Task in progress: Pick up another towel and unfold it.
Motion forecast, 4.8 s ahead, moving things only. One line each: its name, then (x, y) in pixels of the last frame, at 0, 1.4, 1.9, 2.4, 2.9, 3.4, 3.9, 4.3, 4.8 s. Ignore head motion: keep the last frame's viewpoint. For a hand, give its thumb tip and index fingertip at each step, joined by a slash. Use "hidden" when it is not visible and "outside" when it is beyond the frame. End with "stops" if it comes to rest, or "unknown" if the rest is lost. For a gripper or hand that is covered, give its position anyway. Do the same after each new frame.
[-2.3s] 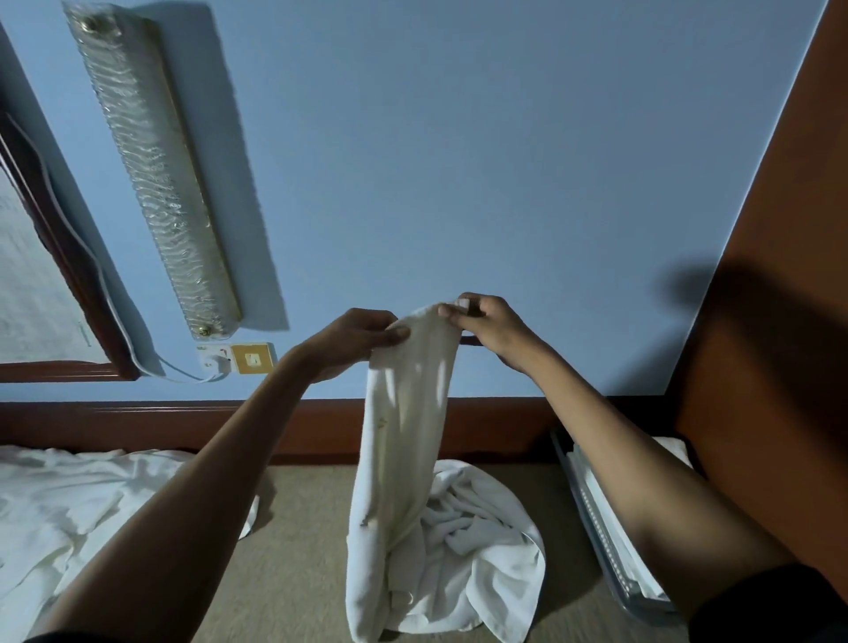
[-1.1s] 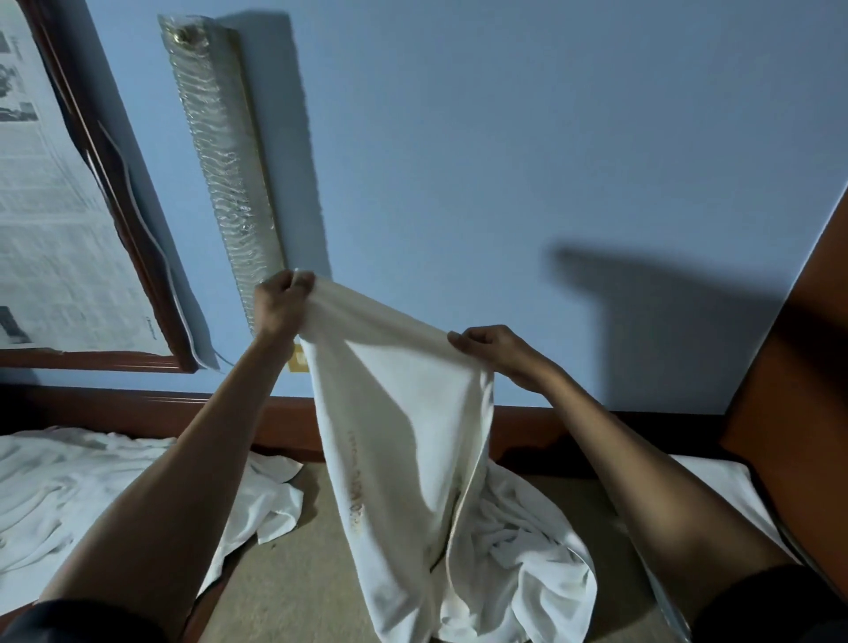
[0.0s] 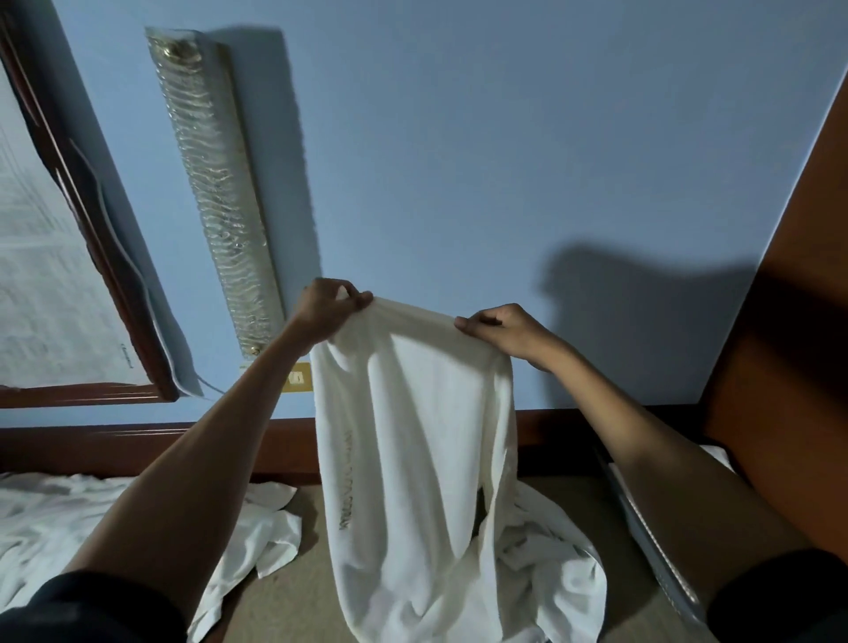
white towel: (424, 477) (424, 487) (417, 482) (440, 469) (435, 455) (445, 476) (447, 478) (435, 462) (464, 478)
left hand: (370, 295)/(361, 309) (415, 303)/(400, 317) (337, 320)/(325, 327) (422, 314)/(394, 327) (374, 273)/(369, 291) (421, 381)/(424, 339) (469, 315)/(448, 324) (385, 285)/(379, 297) (461, 334)/(451, 342)
right hand: (456, 320)/(463, 340) (453, 361)/(453, 359) (445, 334)/(459, 352) (445, 306)/(473, 330) (449, 320)/(472, 356) (461, 327)/(491, 352) (476, 388)/(470, 373) (480, 347)/(503, 367) (479, 335)/(477, 343)

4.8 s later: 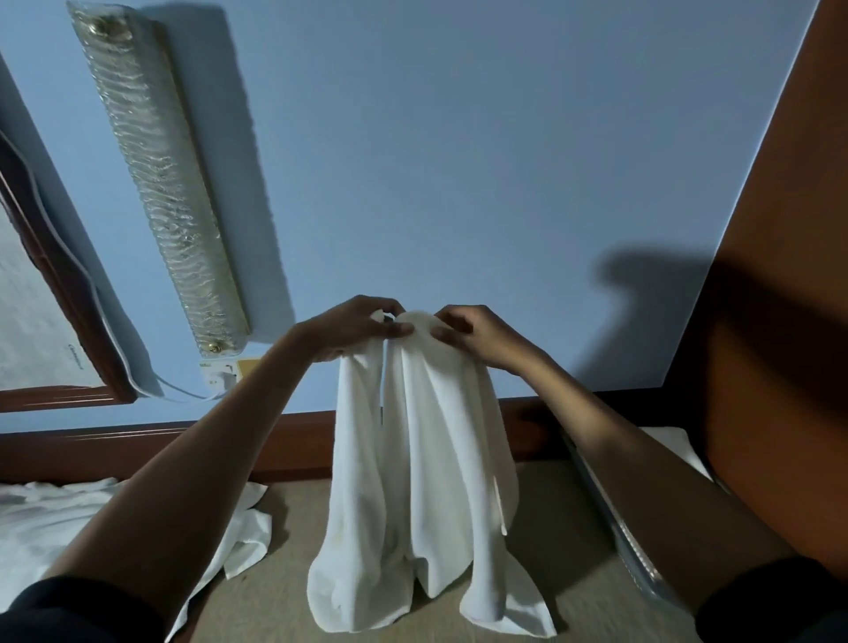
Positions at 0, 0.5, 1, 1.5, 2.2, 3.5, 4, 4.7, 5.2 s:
white towel: (417, 471) (408, 451) (446, 477) (448, 477) (464, 507) (400, 417) (346, 415) (335, 415) (318, 411)
left hand: (413, 326)/(404, 334) (384, 270)/(379, 281) (446, 339)/(432, 349) (453, 314)/(436, 329) (480, 382)/(468, 367) (259, 211)/(272, 202) (123, 206)/(135, 178) (47, 252)/(66, 243) (29, 256)/(43, 241)
right hand: (432, 326)/(431, 334) (481, 358)/(487, 370) (477, 335)/(473, 344) (506, 359)/(507, 362) (479, 355)/(481, 354) (482, 332)/(527, 335) (500, 330)/(554, 325) (549, 268)/(551, 254) (545, 233)/(552, 229)

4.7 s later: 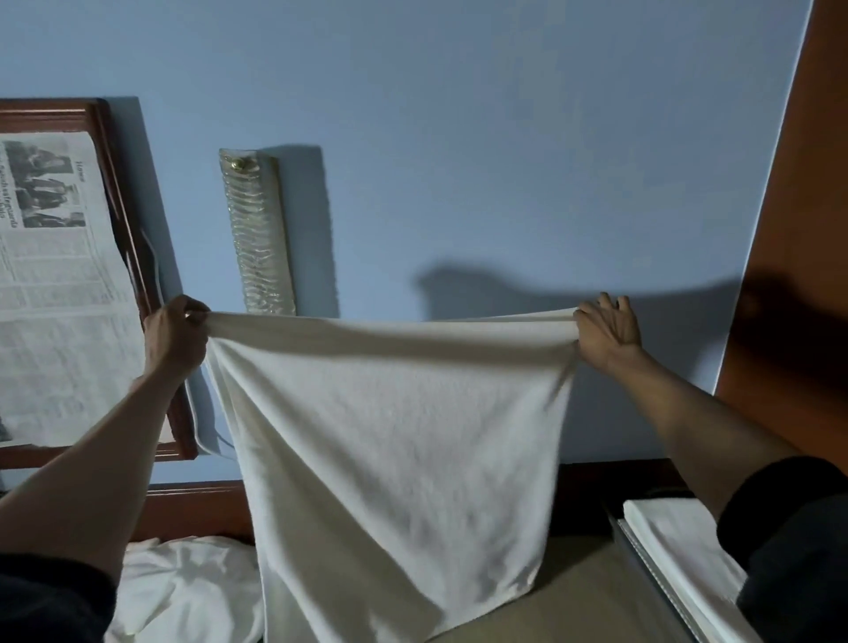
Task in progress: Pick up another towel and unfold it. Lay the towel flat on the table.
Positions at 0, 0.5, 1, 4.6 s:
white towel: (401, 464) (379, 458) (364, 469) (484, 642)
left hand: (190, 322)/(202, 316) (177, 325)/(186, 313) (170, 351)/(187, 342) (385, 545)/(372, 530)
right hand: (583, 337)/(583, 326) (578, 309)/(583, 305) (586, 323)/(581, 324) (545, 531)/(553, 521)

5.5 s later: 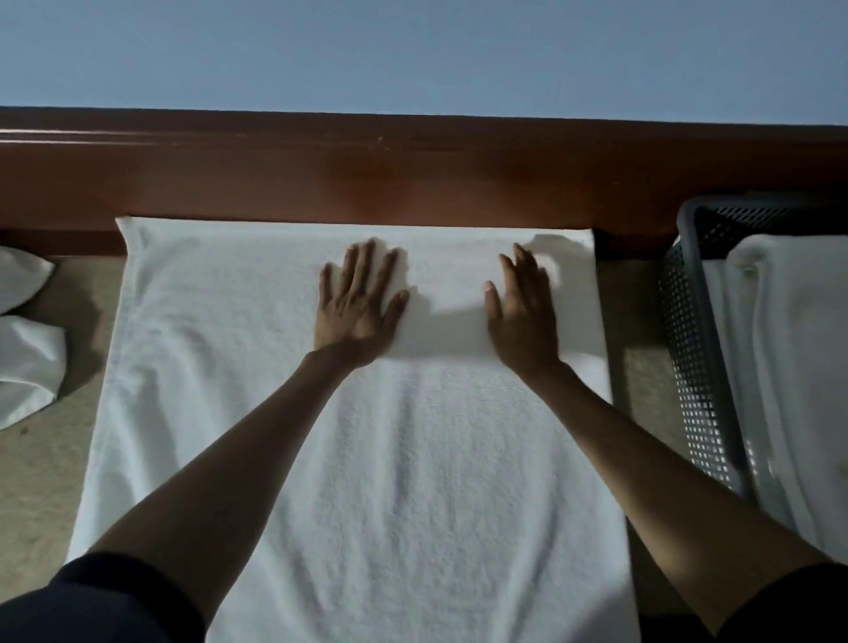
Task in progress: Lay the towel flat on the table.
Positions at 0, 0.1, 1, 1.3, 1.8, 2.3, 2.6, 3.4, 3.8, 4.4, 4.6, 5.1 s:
white towel: (364, 431) (364, 431) (364, 431) (364, 431) (358, 458) (340, 503) (331, 511) (338, 473) (359, 482) (367, 497) (370, 502) (352, 491)
left hand: (402, 293)/(391, 248) (387, 299)/(379, 258) (220, 399)/(207, 350) (196, 409)/(185, 356) (47, 565)/(53, 552) outside outside (562, 639)/(563, 571) (560, 634)/(561, 567) (561, 634)/(563, 571) (560, 633)/(562, 570) outside/(548, 570)
right hand: (494, 284)/(510, 259) (441, 291)/(453, 264) (310, 341)/(333, 309) (293, 397)/(307, 358) (285, 498)/(315, 450) (278, 605)/(306, 550) (280, 603)/(307, 549) outside outside outside outside outside

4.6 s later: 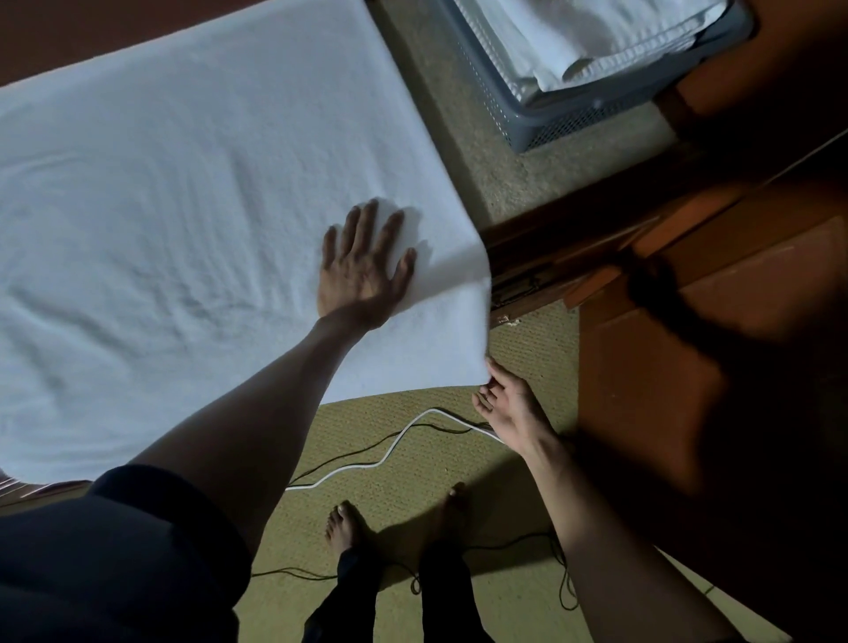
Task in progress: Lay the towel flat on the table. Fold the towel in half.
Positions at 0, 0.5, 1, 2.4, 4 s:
white towel: (225, 232) (208, 231) (221, 215) (221, 215) (231, 250)
left hand: (406, 253)/(395, 213) (397, 250)/(383, 218) (197, 347)/(178, 303) (175, 273)/(152, 239) (111, 465)/(179, 430)
right hand: (482, 363)/(477, 366) (473, 294)/(483, 282) (271, 268)/(281, 237) (267, 203)/(285, 170) (457, 316)/(441, 334)

